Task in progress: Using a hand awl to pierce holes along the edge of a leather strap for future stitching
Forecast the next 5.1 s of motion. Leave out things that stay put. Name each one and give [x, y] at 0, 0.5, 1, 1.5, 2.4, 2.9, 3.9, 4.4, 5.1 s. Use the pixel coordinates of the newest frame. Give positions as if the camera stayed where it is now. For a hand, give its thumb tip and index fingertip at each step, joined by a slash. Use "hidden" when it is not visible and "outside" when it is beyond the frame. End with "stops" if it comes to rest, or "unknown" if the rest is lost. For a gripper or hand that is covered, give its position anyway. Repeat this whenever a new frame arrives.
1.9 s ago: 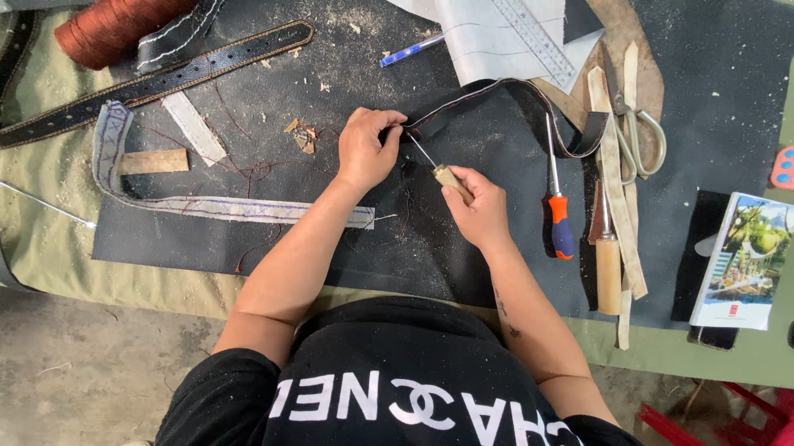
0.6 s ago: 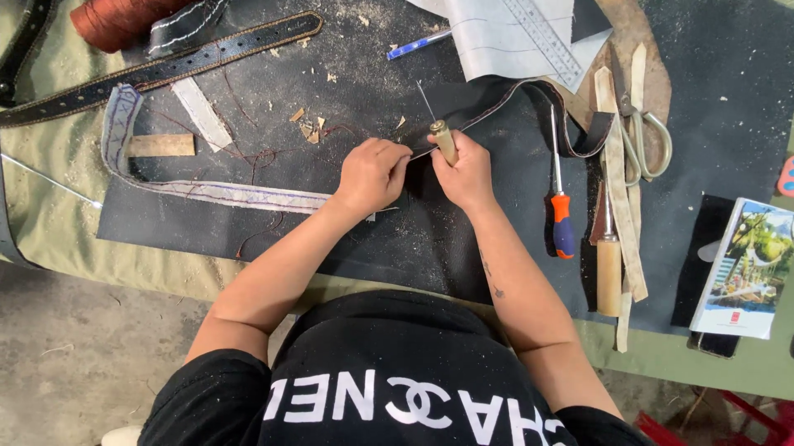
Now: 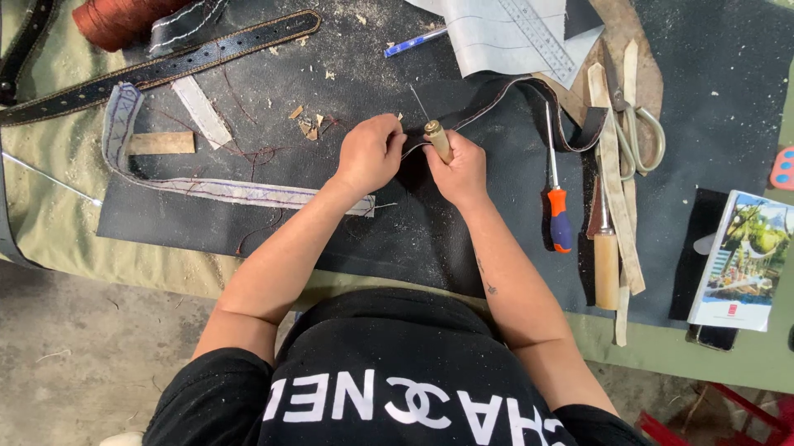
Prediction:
wooden-handled stitching awl: [434, 130] [435, 129] [434, 126] [452, 113] [434, 165] [433, 164] [426, 159] [429, 152] [428, 151]
reddish-brown stitching thread: [403, 134] [395, 125] hidden hidden [408, 162] [408, 162] [408, 162] [399, 115] [412, 115]
left hand: [402, 137]/[397, 139] [376, 118]/[376, 120] [417, 153]/[419, 132] [407, 132]/[409, 130] [400, 126]/[401, 119] [400, 126]/[403, 120] [402, 126]/[401, 124] [390, 110]/[393, 106] [405, 112]/[413, 115]
right hand: [427, 147]/[427, 136] [431, 145]/[428, 135] [431, 145]/[432, 143] [439, 135]/[443, 118] [438, 182]/[441, 163] [437, 180]/[440, 159] [433, 167]/[424, 156] [429, 169]/[434, 143] [429, 168]/[434, 143]

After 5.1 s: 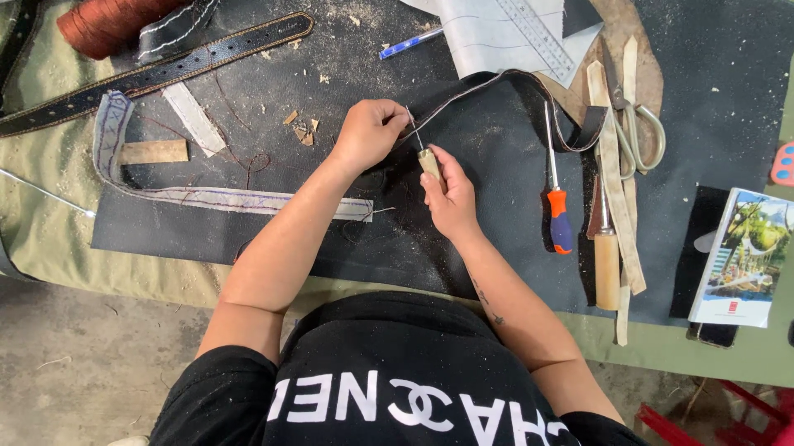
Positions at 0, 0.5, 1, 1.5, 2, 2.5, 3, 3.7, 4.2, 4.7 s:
wooden-handled stitching awl: [426, 156] [424, 156] [425, 155] [424, 155] [426, 155] [425, 155] [426, 154] [427, 154] [428, 165] [435, 170]
reddish-brown stitching thread: [408, 120] [407, 120] [382, 117] [347, 119] [403, 116] [406, 120] [340, 120] [340, 120] [340, 120] hidden
left hand: [401, 117]/[410, 120] [402, 123]/[407, 125] [350, 113]/[356, 113] [251, 104]/[250, 103] [398, 118]/[401, 110] [403, 122]/[408, 122] [403, 128]/[407, 125] [410, 129]/[408, 128] stops
right hand: [426, 173]/[431, 148] [425, 175]/[430, 149] [425, 174]/[430, 149] [425, 174]/[430, 148] [427, 173]/[432, 147] [426, 173]/[431, 148] [426, 173]/[432, 148] [426, 172]/[433, 144] [430, 182]/[437, 151] [437, 187]/[441, 156]

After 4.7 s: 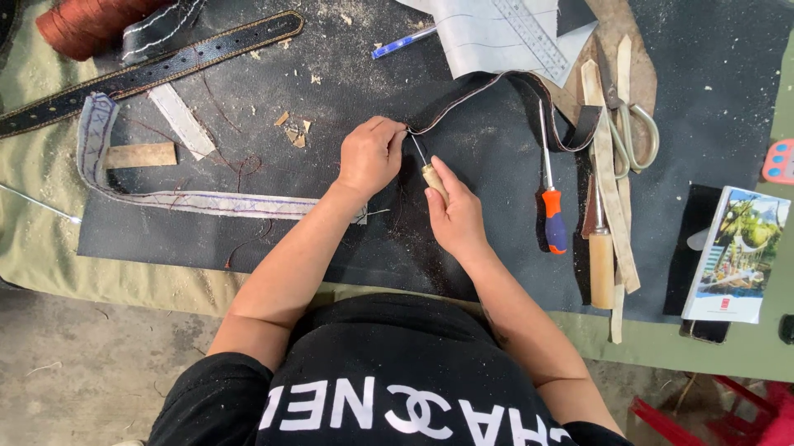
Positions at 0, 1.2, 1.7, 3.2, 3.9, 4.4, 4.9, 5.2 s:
left hand: [402, 132]/[404, 129] [403, 127]/[403, 127] [400, 123]/[402, 123] [387, 117]/[398, 116] [403, 131]/[400, 125] [401, 121]/[402, 124] stops

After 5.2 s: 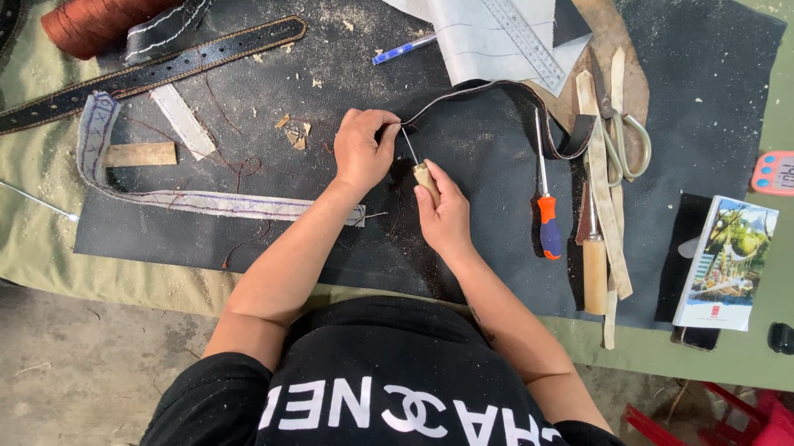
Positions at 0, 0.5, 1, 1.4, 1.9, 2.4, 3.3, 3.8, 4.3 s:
wooden-handled stitching awl: [421, 171] [422, 174] [424, 177] [428, 179] [430, 185] stops
reddish-brown stitching thread: hidden hidden hidden hidden hidden [404, 153] [411, 139] stops
left hand: [395, 123]/[397, 122] [395, 127]/[395, 132] [398, 131]/[396, 132] [398, 133]/[397, 135] [399, 136]/[398, 139] [399, 130]/[401, 133] stops
right hand: [420, 186]/[429, 161] [422, 192]/[425, 160] [422, 192]/[425, 161] [429, 195]/[427, 169] [429, 200]/[432, 168] [435, 202]/[437, 170] [441, 194]/[442, 171] stops

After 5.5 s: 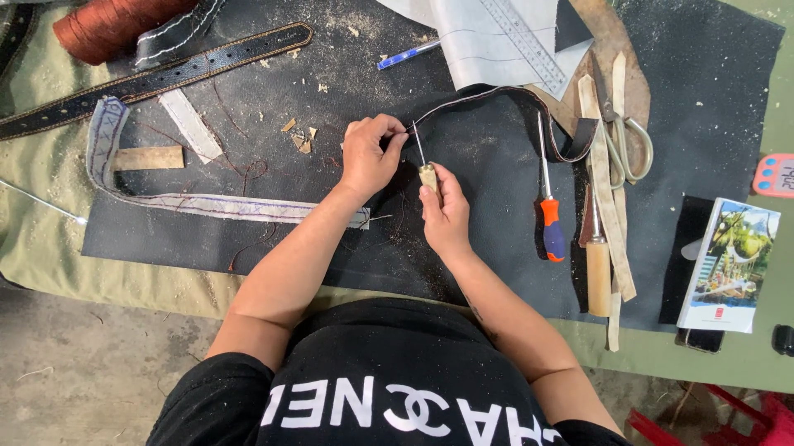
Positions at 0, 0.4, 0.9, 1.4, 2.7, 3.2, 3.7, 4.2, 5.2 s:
wooden-handled stitching awl: [427, 172] [434, 171] [452, 162] [509, 183] [450, 185] [381, 229] stops
black leather strap with pale backing: [494, 89] [496, 88] [495, 87] [495, 86] [487, 90] [491, 100] [494, 94] [480, 103] [476, 105]
reddish-brown stitching thread: [413, 134] [425, 141] [422, 137] [444, 165] [424, 172] [399, 145] [413, 147] [395, 139] [401, 133]
left hand: [404, 135]/[403, 132] [416, 147]/[416, 146] [405, 138]/[406, 133] [403, 143]/[406, 127] [399, 141]/[401, 129] [394, 136]/[400, 133] [408, 155]/[415, 155] [384, 127]/[389, 126] [390, 140]/[395, 143]
right hand: [426, 187]/[429, 166] [432, 184]/[436, 165] [446, 177]/[454, 154] [495, 193]/[502, 186] [464, 181]/[471, 173] [400, 154]/[406, 145] [415, 154]/[419, 147] [398, 147]/[395, 138] [398, 116]/[390, 112]

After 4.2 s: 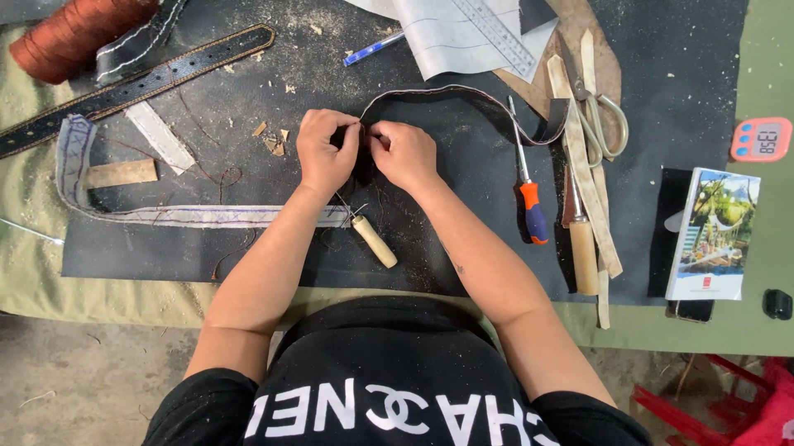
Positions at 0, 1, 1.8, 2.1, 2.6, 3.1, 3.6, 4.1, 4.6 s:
black leather strap with pale backing: [447, 90] [443, 93] [437, 92] [438, 89] [438, 91] [437, 90] [437, 91] [434, 87] [430, 95]
reddish-brown stitching thread: [366, 134] [371, 127] [380, 144] [376, 142] [368, 129] [366, 126] [368, 128] [356, 125] [359, 122]
left hand: [353, 122]/[357, 121] [360, 135]/[364, 137] [367, 132]/[366, 130] [366, 136]/[367, 135] [360, 129]/[363, 130] [354, 128]/[367, 125] [365, 130]/[367, 123] [343, 117]/[344, 117] [330, 109]/[329, 112]
right hand: [371, 141]/[367, 133] [367, 111]/[359, 107] [384, 149]/[383, 147] [382, 137]/[380, 137] [373, 130]/[369, 125] [369, 128]/[364, 121] [371, 135]/[364, 125] [371, 139]/[364, 127] [377, 135]/[375, 131]

